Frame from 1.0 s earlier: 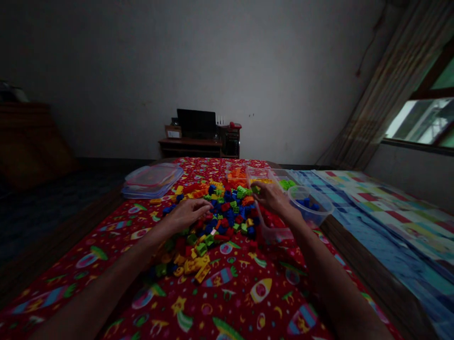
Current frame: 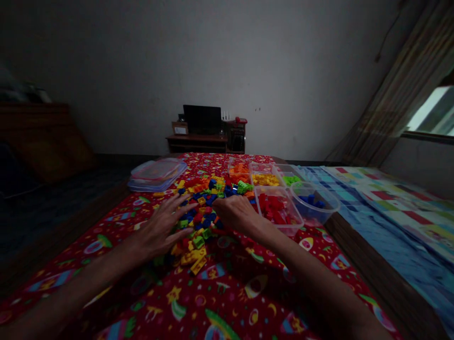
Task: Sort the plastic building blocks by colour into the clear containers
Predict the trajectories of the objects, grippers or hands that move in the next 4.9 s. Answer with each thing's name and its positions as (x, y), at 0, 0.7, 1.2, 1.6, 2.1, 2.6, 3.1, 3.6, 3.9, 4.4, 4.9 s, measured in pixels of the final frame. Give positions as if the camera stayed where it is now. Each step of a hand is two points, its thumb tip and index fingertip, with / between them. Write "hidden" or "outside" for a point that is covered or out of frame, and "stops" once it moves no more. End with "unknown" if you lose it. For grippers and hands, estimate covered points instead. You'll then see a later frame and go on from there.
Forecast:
left hand: (191, 231)/(196, 210) (214, 239)/(211, 210) (232, 207)/(229, 190) (208, 202)/(210, 201) (218, 205)/(219, 201) (222, 205)/(223, 201) (209, 218)/(215, 214) (224, 207)/(223, 192) (224, 202)/(228, 199) (227, 208)/(226, 209) (220, 204)/(219, 205)
right hand: (222, 210)/(221, 215) (220, 214)/(220, 218) (238, 196)/(237, 199) (232, 213)/(229, 212) (232, 210)/(226, 202) (228, 209)/(223, 201) (232, 209)/(227, 198) (223, 212)/(218, 205) (227, 210)/(222, 201) (226, 211)/(225, 204) (235, 203)/(231, 193)

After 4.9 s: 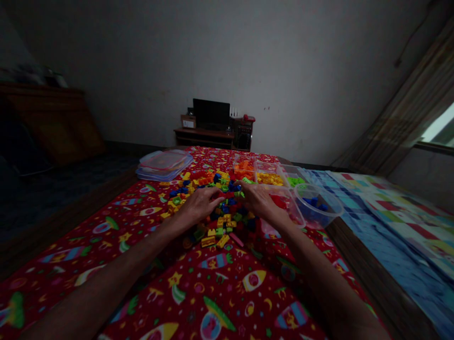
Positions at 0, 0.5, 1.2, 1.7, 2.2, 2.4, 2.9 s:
handful of green building blocks: (242, 194) (249, 187) (252, 185) (297, 183) hidden hidden hidden
left hand: (224, 199)/(222, 199) (241, 224)/(243, 221) (233, 200)/(233, 197) (223, 221)/(230, 220) (213, 236)/(217, 231) (218, 231)/(218, 228) (216, 217)/(218, 214)
right hand: (238, 199)/(235, 189) (248, 192)/(244, 184) (250, 189)/(247, 186) (297, 160)/(299, 157) (248, 191)/(245, 195) (245, 206)/(246, 213) (241, 218)/(239, 218)

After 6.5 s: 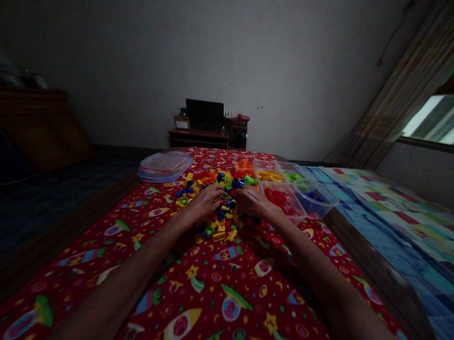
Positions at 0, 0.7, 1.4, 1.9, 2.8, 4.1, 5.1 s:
left hand: (222, 199)/(227, 198) (229, 193)/(226, 197) (229, 204)/(235, 200) (226, 202)/(233, 193) (234, 192)/(234, 189) (206, 195)/(211, 190) (221, 197)/(225, 187)
right hand: (240, 203)/(236, 199) (231, 202)/(227, 192) (283, 178)/(283, 176) (249, 193)/(249, 197) (235, 194)/(232, 192) (252, 190)/(250, 195) (245, 202)/(238, 197)

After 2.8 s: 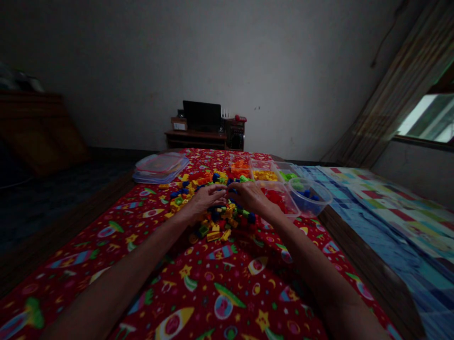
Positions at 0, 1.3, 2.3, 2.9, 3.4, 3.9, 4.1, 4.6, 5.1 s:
left hand: (228, 192)/(228, 190) (201, 196)/(206, 191) (215, 197)/(220, 188) (221, 199)/(225, 188) (223, 191)/(222, 178) (217, 196)/(216, 197) (217, 207)/(215, 202) (214, 205)/(211, 201) (218, 206)/(215, 203)
right hand: (229, 194)/(227, 192) (246, 189)/(244, 195) (240, 202)/(233, 197) (236, 199)/(233, 193) (236, 193)/(232, 189) (304, 177)/(305, 174) (300, 174)/(299, 172) (257, 187)/(254, 189) (247, 209)/(243, 209)

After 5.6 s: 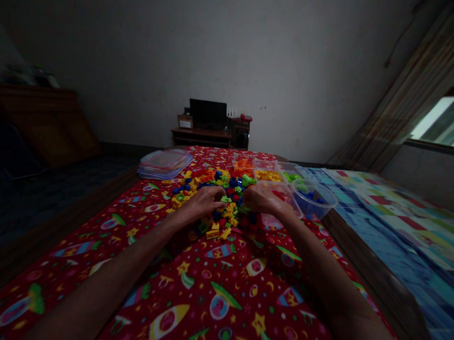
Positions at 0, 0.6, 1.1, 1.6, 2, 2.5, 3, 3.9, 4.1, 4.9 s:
left hand: (225, 203)/(223, 199) (226, 207)/(226, 203) (229, 207)/(227, 203) (230, 204)/(230, 198) (224, 196)/(228, 194) (192, 216)/(198, 197) (204, 234)/(202, 204) (199, 176)/(202, 174) (176, 180)/(179, 178) (199, 167)/(204, 167)
right hand: (249, 203)/(248, 205) (239, 210)/(239, 206) (241, 202)/(244, 205) (235, 202)/(231, 202) (278, 172)/(277, 175) (292, 160)/(289, 160) (227, 200)/(227, 206) (251, 182)/(251, 188) (252, 182)/(251, 190) (252, 190)/(249, 195)

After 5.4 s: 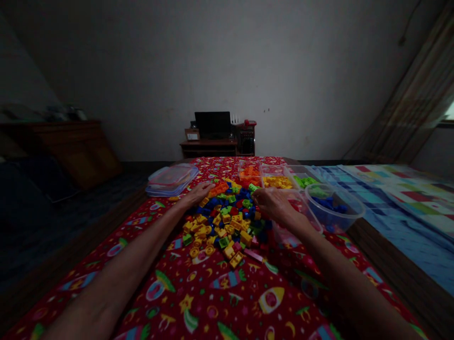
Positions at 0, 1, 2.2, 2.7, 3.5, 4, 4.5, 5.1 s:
yellow building block: hidden hidden (236, 211) (236, 201) hidden hidden hidden hidden
left hand: (216, 185)/(214, 190) (228, 198)/(232, 188) (235, 220)/(234, 213) (233, 205)/(235, 204) (229, 206)/(231, 205) (233, 199)/(234, 193) (229, 197)/(232, 197) (221, 199)/(225, 198)
right hand: (260, 202)/(258, 207) (253, 201)/(250, 203) (293, 190)/(286, 185) (247, 205)/(243, 203) (284, 176)/(281, 168) (253, 193)/(250, 193) (250, 204)/(261, 210) (274, 179)/(277, 184)

